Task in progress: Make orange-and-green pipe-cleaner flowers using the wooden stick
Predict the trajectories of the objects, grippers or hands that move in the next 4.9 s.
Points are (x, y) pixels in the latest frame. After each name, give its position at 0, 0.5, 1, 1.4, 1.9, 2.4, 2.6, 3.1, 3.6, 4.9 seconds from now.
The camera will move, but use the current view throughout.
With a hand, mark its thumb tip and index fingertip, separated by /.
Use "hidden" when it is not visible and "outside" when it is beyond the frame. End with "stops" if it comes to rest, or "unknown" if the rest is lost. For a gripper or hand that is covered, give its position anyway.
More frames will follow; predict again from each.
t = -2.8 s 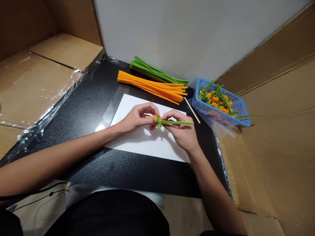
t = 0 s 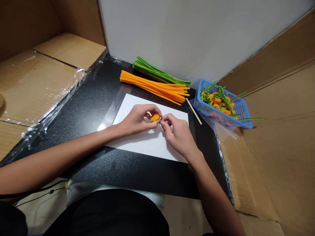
orange-and-green pipe-cleaner flower: (157, 119) (154, 118) (153, 120) (148, 124) (147, 122) (147, 122) (145, 123) (147, 123) (159, 116) (160, 119)
left hand: (158, 121)/(160, 119) (160, 124)/(158, 120) (160, 124)/(156, 124) (162, 109)/(151, 128) (161, 104)/(147, 125) (159, 104)/(152, 122) (158, 104)/(148, 121) (159, 103)/(149, 122) (160, 118)/(164, 113) (162, 117)/(163, 112)
right hand: (162, 122)/(160, 124) (160, 123)/(159, 126) (160, 125)/(158, 127) (156, 126)/(154, 129) (156, 126)/(155, 129) (156, 125)/(154, 128) (154, 125)/(153, 128) (157, 124)/(156, 129) (165, 122)/(163, 125) (165, 119)/(160, 116)

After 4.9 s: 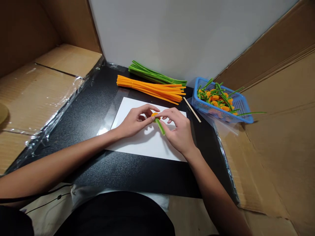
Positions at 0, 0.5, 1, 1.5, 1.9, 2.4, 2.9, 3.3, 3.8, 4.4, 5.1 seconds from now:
orange-and-green pipe-cleaner flower: (157, 120) (158, 121) (159, 122) (158, 122) (157, 119) (158, 120) (162, 115) (249, 88) hidden hidden hidden
left hand: (158, 118)/(159, 113) (158, 118)/(156, 117) (158, 118)/(156, 118) (158, 119)/(156, 119) (157, 118)/(155, 118) (157, 117)/(155, 118) (152, 109)/(152, 107) (153, 110)/(152, 111) (149, 102)/(152, 93) (144, 86)/(145, 86) (140, 85)/(142, 86)
right hand: (161, 119)/(157, 117) (160, 120)/(159, 118) (160, 120)/(161, 122) (158, 118)/(160, 121) (158, 118)/(160, 120) (158, 117)/(159, 117) (164, 113)/(166, 110) (247, 88)/(246, 86) (187, 103)/(181, 100) (163, 92)/(159, 91) (160, 90)/(158, 90)

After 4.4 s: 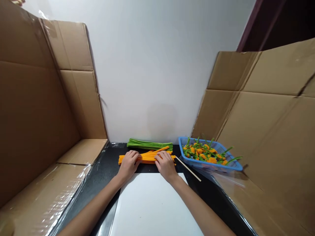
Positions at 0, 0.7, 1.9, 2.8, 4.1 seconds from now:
orange pipe cleaner: hidden hidden (140, 152) (150, 204) (113, 200)
left hand: (140, 159)/(141, 159) (137, 159)/(139, 159) (133, 155)/(137, 154) (145, 197)/(151, 196) (144, 188)/(148, 185)
right hand: (157, 160)/(154, 159) (154, 159)/(153, 159) (165, 164)/(162, 168) (155, 204)/(143, 200) (142, 193)/(146, 180)

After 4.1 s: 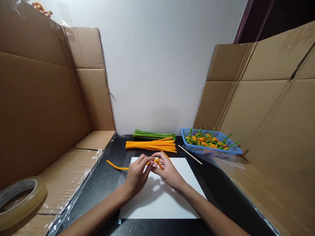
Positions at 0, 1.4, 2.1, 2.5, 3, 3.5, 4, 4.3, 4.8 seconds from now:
orange pipe cleaner: (125, 169) (124, 174) (122, 172) (123, 168) (123, 162) (113, 158) (120, 161) (122, 162) (117, 160)
orange pipe cleaner: (159, 164) (163, 154) (183, 168) (187, 178) (189, 167) (179, 198) (191, 176) (214, 200) (179, 199)
left hand: (151, 161)/(155, 160) (153, 162)/(155, 161) (151, 161)/(152, 163) (151, 167)/(154, 169) (152, 164)/(153, 166) (148, 169)/(154, 170) (150, 164)/(152, 167) (149, 170)/(154, 172) (149, 168)/(150, 170)
right hand: (150, 164)/(152, 158) (156, 158)/(155, 163) (156, 161)/(153, 164) (157, 164)/(157, 170) (156, 165)/(155, 170) (154, 167)/(157, 171) (157, 164)/(154, 167) (156, 168)/(158, 173) (154, 168)/(156, 171)

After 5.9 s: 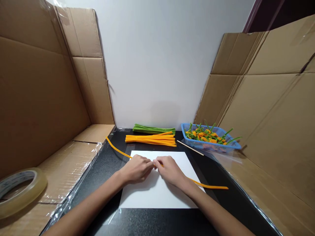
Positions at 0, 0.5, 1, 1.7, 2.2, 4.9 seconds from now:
orange pipe cleaner: (127, 155) (128, 164) (128, 150) (119, 154) (123, 159) (129, 160)
orange pipe cleaner: (193, 182) (183, 160) (188, 172) (185, 157) (201, 184) (189, 175)
left hand: (151, 167)/(150, 170) (158, 158)/(150, 169) (152, 166)/(151, 170) (143, 156)/(145, 158) (150, 161)/(149, 165) unknown
right hand: (155, 161)/(156, 169) (158, 158)/(158, 166) (157, 162)/(160, 172) (164, 157)/(165, 161) (154, 160)/(154, 168) (156, 164)/(155, 166)

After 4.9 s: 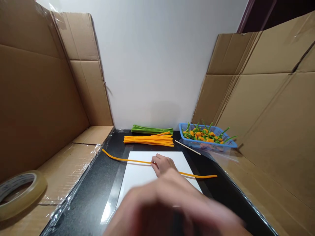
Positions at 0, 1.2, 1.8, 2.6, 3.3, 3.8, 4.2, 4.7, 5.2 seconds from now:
orange pipe cleaner: (127, 161) (106, 144) (99, 143) (96, 143) (94, 142) (137, 124) (110, 126) outside outside
orange pipe cleaner: (186, 174) (145, 166) (129, 162) (128, 162) (132, 147) (156, 140) (138, 147) (150, 199) (164, 194)
thin wooden stick: (188, 147) (184, 146) (157, 151) (158, 158) (160, 171) (162, 170) (164, 156) (160, 151) (160, 152)
right hand: (154, 164)/(153, 167) (186, 145)/(181, 145) (155, 151)/(152, 152) (152, 156)/(161, 166) (149, 173)/(152, 176) (151, 162)/(155, 173) (151, 159)/(149, 160) (149, 164)/(144, 165) (148, 164)/(146, 164)

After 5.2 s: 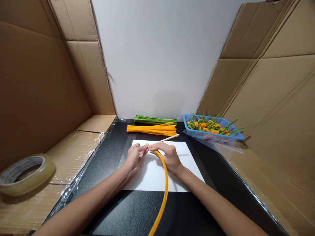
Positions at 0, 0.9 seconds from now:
orange pipe cleaner: (154, 223) (219, 215)
orange pipe cleaner: (166, 180) (186, 155)
thin wooden stick: (164, 140) (155, 149)
left hand: (148, 147)/(140, 144) (148, 149)/(147, 150)

